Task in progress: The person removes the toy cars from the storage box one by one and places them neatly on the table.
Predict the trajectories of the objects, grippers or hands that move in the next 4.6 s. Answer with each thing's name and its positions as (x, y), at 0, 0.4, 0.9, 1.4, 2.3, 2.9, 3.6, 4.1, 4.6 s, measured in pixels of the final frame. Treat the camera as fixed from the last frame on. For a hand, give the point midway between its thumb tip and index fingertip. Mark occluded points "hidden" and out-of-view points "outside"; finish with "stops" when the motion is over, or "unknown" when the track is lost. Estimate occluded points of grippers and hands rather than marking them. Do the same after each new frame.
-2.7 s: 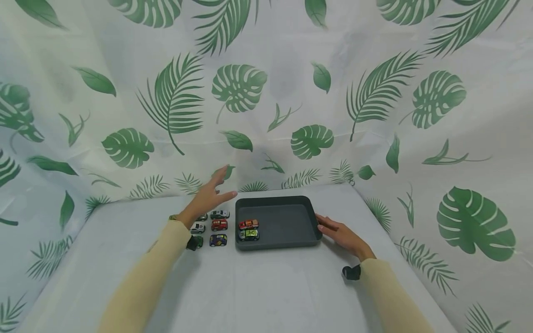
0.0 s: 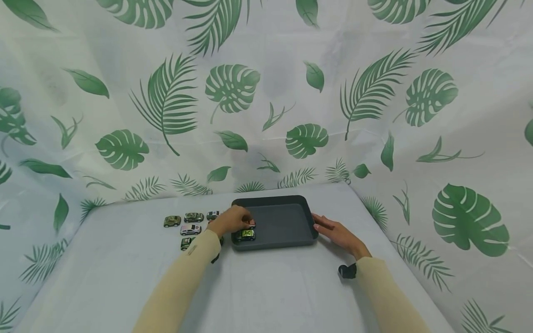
red-orange toy car: (249, 224) (248, 218) (238, 210) (216, 211) (174, 221) (168, 227) stops
left hand: (262, 224) (261, 217) (251, 210) (229, 209) (189, 220) (183, 228) (183, 230) (183, 205) (195, 185)

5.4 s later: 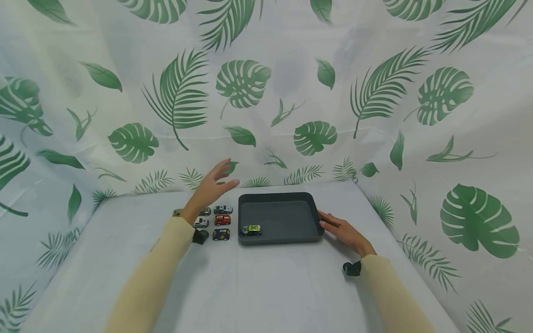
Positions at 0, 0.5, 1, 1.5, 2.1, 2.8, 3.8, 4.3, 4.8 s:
lime green and black toy car: (252, 229) (252, 229) (252, 229) (253, 230) (254, 227) (259, 220) (230, 212) (203, 217) (180, 224)
left hand: (244, 169) (263, 177) (273, 210) (270, 223) (267, 229) (272, 219) (244, 213) (217, 216) (195, 225)

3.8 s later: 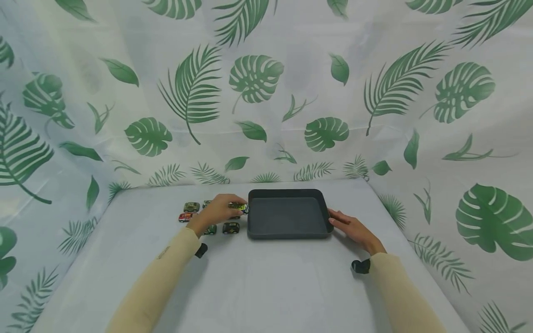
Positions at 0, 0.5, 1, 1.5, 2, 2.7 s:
lime green and black toy car: (240, 207) (213, 211) (191, 218) (185, 228) stops
left hand: (254, 208) (228, 211) (206, 219) (199, 227) stops

